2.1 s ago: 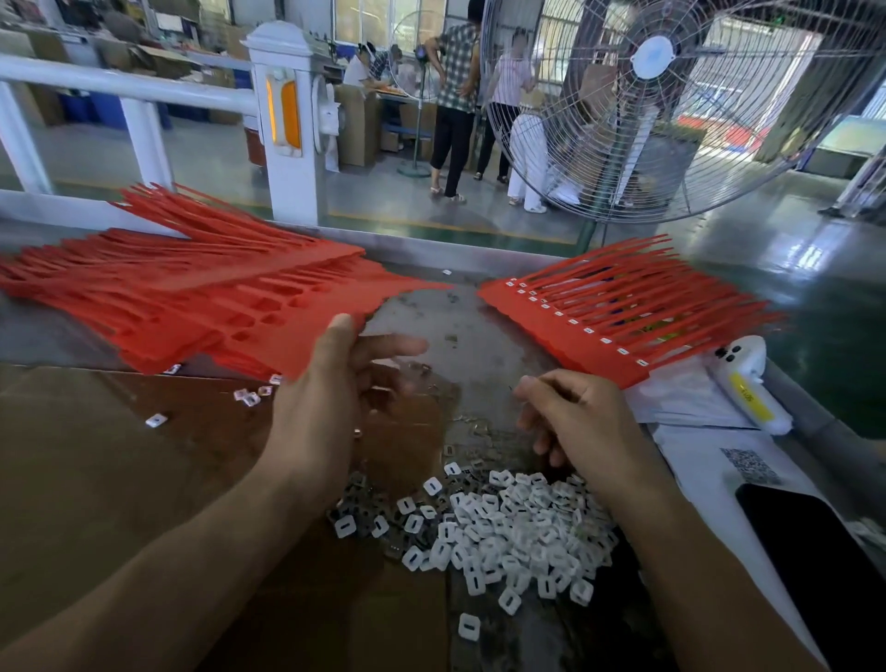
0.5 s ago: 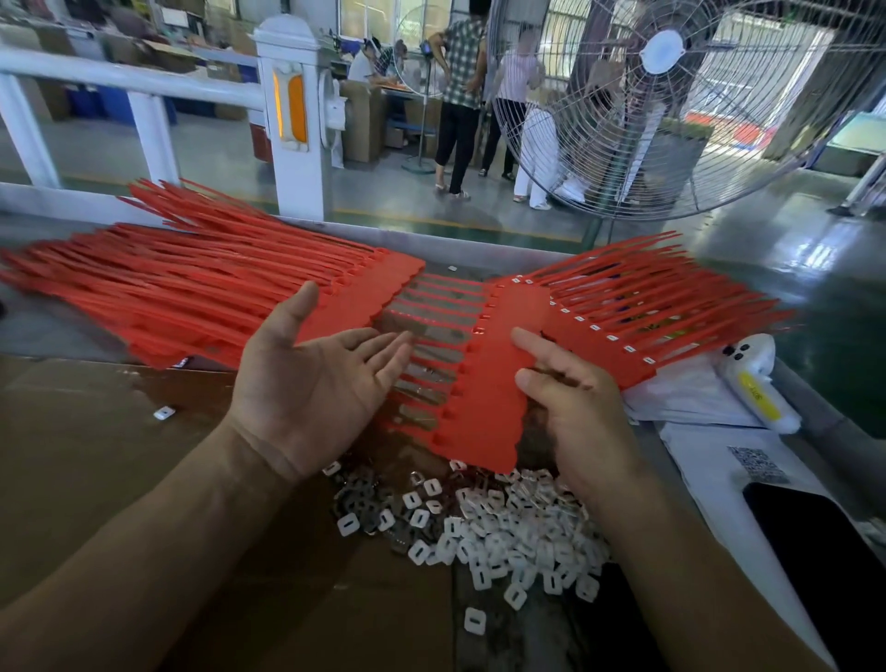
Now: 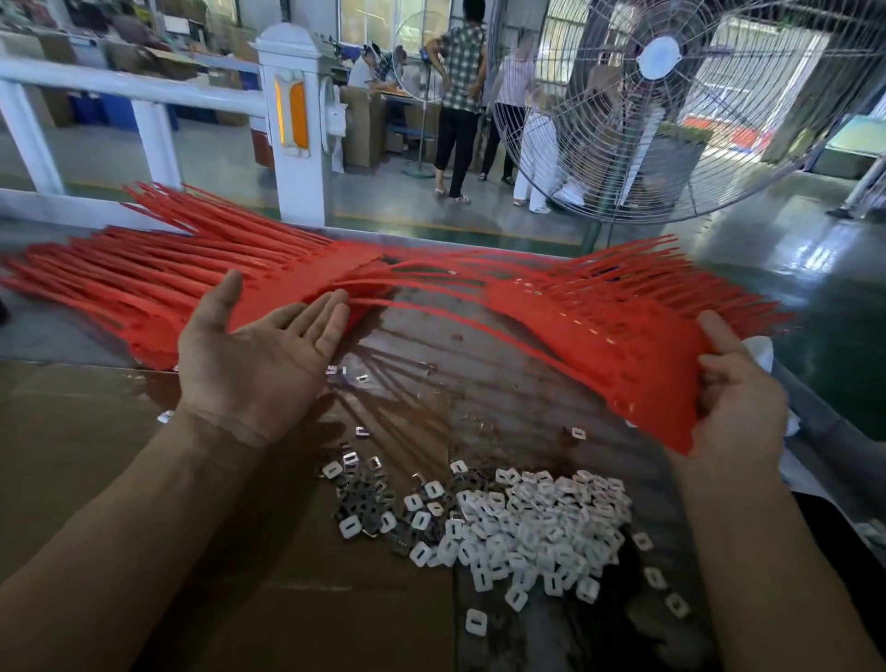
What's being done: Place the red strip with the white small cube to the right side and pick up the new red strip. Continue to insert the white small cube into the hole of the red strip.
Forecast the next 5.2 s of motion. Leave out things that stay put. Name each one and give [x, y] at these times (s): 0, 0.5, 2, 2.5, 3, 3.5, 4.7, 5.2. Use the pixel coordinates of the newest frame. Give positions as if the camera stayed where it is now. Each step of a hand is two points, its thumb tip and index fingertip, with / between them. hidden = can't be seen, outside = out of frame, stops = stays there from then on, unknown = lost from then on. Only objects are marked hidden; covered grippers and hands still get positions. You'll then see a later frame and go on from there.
red plastic strip of seal ties: [536, 347] [600, 318] [465, 403] [468, 423] [448, 429] [435, 436] stops
left hand: [246, 268]/[319, 301] [352, 292]/[380, 304] [367, 390]/[369, 339] [366, 407]/[376, 364] [368, 423]/[383, 377] [388, 402]/[379, 382] [429, 389]/[430, 390] [433, 387]/[436, 382]

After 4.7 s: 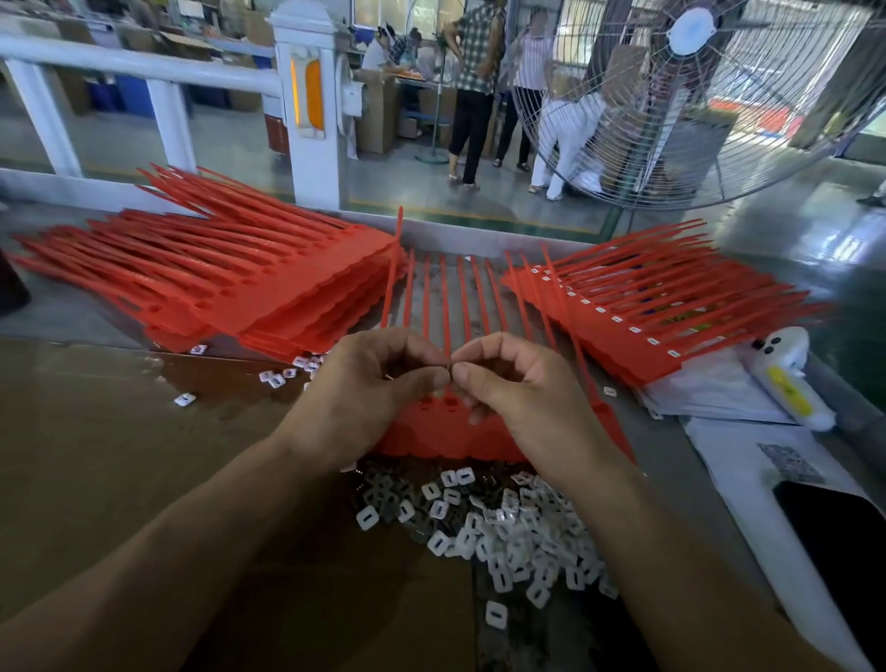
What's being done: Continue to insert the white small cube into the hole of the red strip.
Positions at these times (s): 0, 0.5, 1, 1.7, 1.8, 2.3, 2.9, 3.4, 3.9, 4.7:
left hand: [447, 375]/[449, 376] [452, 374]/[455, 368] [448, 366]/[453, 358] [401, 349]/[406, 341] [379, 355]/[385, 351] [374, 392]/[388, 388] [439, 395]/[450, 384] [428, 388]/[429, 382] [407, 394]/[413, 387] [403, 393]/[413, 385]
right hand: [457, 369]/[451, 366] [465, 360]/[454, 353] [464, 368]/[452, 368] [467, 370]/[458, 375] [471, 374]/[462, 377] [471, 373]/[463, 380] [465, 386]/[459, 371] [465, 379]/[459, 370] [463, 381]/[453, 378] [473, 491]/[476, 472]

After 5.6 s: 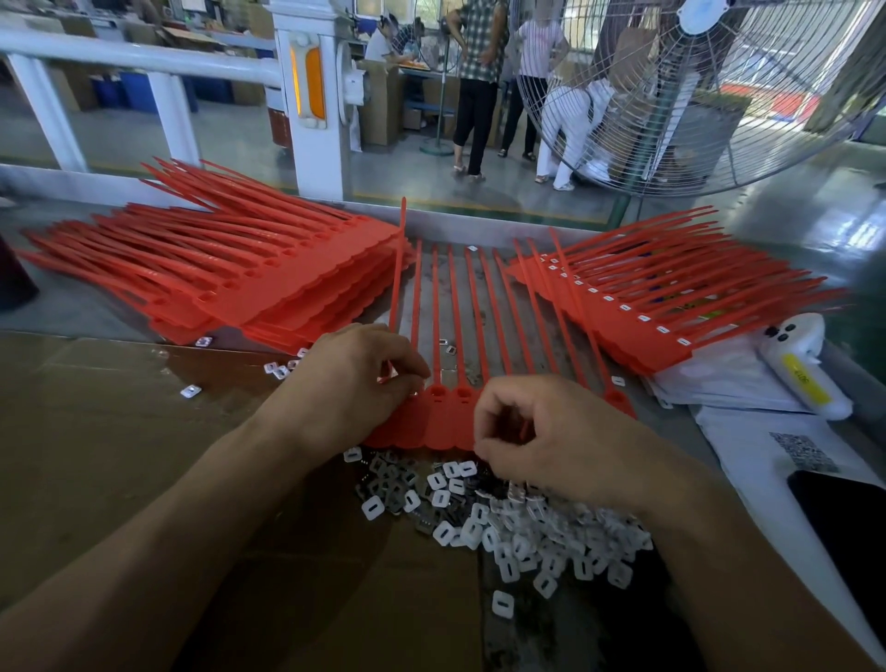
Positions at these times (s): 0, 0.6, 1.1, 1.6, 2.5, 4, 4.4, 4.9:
left hand: [421, 377]/[433, 374] [465, 394]/[470, 379] [417, 353]/[421, 345] [444, 384]/[440, 374] [431, 385]/[445, 380] [411, 364]/[428, 364] stops
right hand: [474, 446]/[481, 445] [470, 386]/[477, 359] [414, 469]/[414, 454] [392, 481]/[388, 473] [481, 384]/[468, 369] [374, 474]/[360, 460] [396, 457]/[393, 449] [412, 444]/[387, 431]

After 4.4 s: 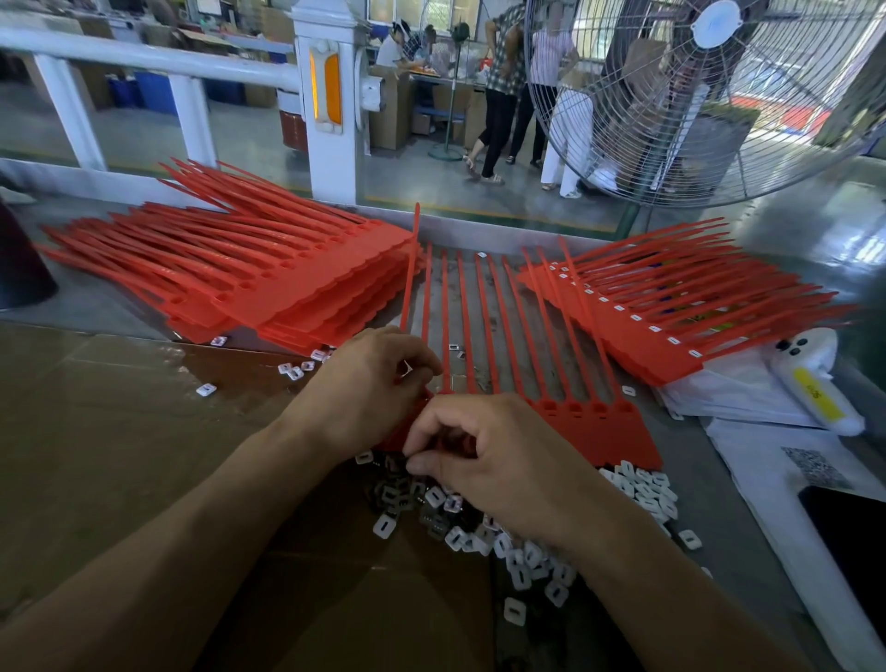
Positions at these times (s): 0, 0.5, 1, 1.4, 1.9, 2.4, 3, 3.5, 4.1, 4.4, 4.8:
small square metal insert: hidden hidden [465, 414] [477, 383] [475, 372] [485, 380] [497, 401] [497, 402] hidden hidden hidden
small square metal insert: hidden hidden [473, 430] [473, 430] [473, 430] [473, 430] [473, 430] [473, 430] [472, 429] [471, 428] [468, 449]
left hand: [425, 368]/[440, 365] [427, 370]/[442, 370] [439, 374]/[455, 372] [461, 393]/[469, 389] [470, 380]/[471, 384] [470, 360]/[465, 381] [448, 382]/[447, 380] stops
right hand: [410, 461]/[407, 452] [427, 448]/[402, 435] [464, 397]/[457, 395] [488, 377]/[479, 373] [486, 360]/[477, 369] [490, 378]/[486, 368] [498, 398]/[496, 392] [512, 398]/[500, 397] [461, 452]/[456, 425] [473, 429]/[460, 415] [470, 453]/[460, 442]

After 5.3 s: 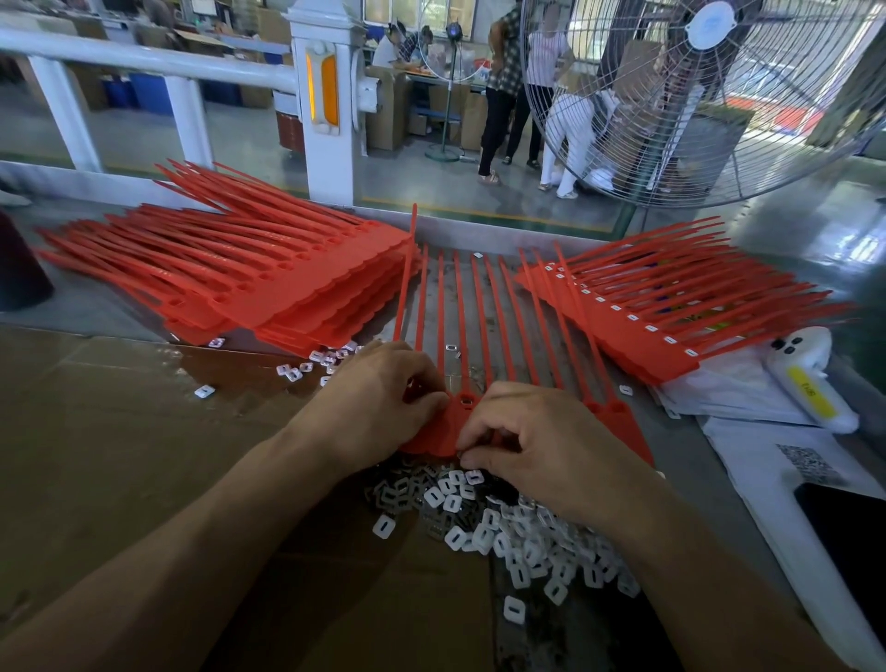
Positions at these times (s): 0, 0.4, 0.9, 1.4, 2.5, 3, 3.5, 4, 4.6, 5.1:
small square metal insert: [460, 454] [526, 384] [515, 399] [516, 401] hidden hidden hidden hidden [517, 403] [517, 403]
small square metal insert: hidden hidden hidden hidden hidden [476, 381] [472, 377] [476, 370] [523, 372] [544, 404]
left hand: [449, 391]/[445, 388] [448, 393]/[444, 391] [449, 392]/[445, 389] [450, 394]/[446, 389] [438, 384]/[442, 389] [464, 390]/[464, 369] [475, 387]/[468, 375] [476, 379]/[467, 374] [461, 383]/[457, 378] [451, 389]/[450, 379]
right hand: [457, 459]/[455, 449] [527, 375]/[525, 388] [517, 389]/[517, 399] [519, 381]/[518, 391] [421, 458]/[418, 459] [483, 375]/[478, 385] [480, 374]/[474, 375] [487, 366]/[472, 381] [530, 360]/[526, 376] [544, 390]/[551, 406]

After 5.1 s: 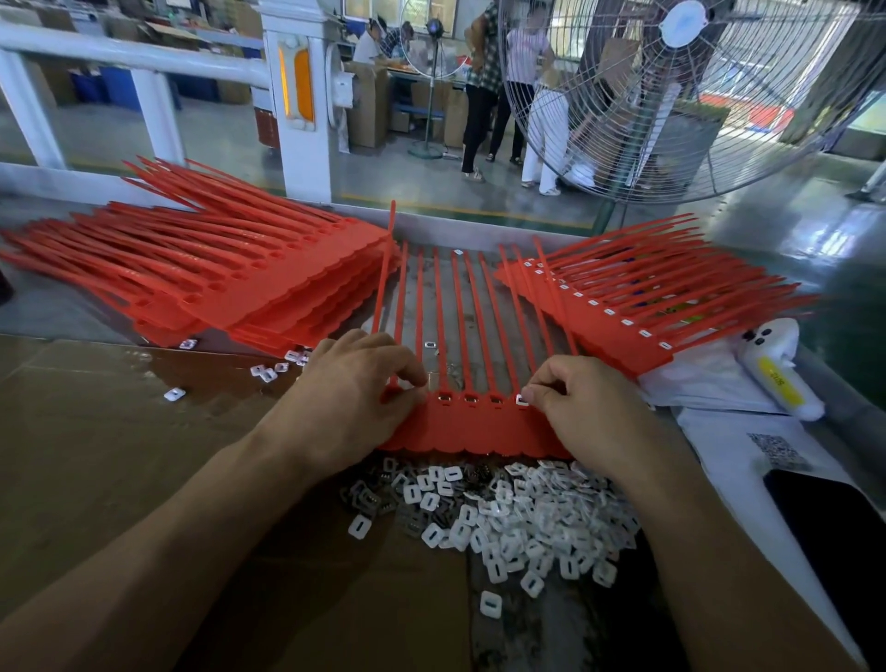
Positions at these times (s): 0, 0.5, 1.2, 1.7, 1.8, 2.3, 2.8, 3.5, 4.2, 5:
right hand: [522, 385]/[529, 401] [524, 388]/[530, 399] [533, 390]/[512, 391] [541, 380]/[515, 380] [529, 382]/[510, 383] [399, 469]/[392, 459] [397, 467]/[387, 460] [425, 414]/[420, 412] [542, 371]/[542, 381] [545, 386]/[545, 399]

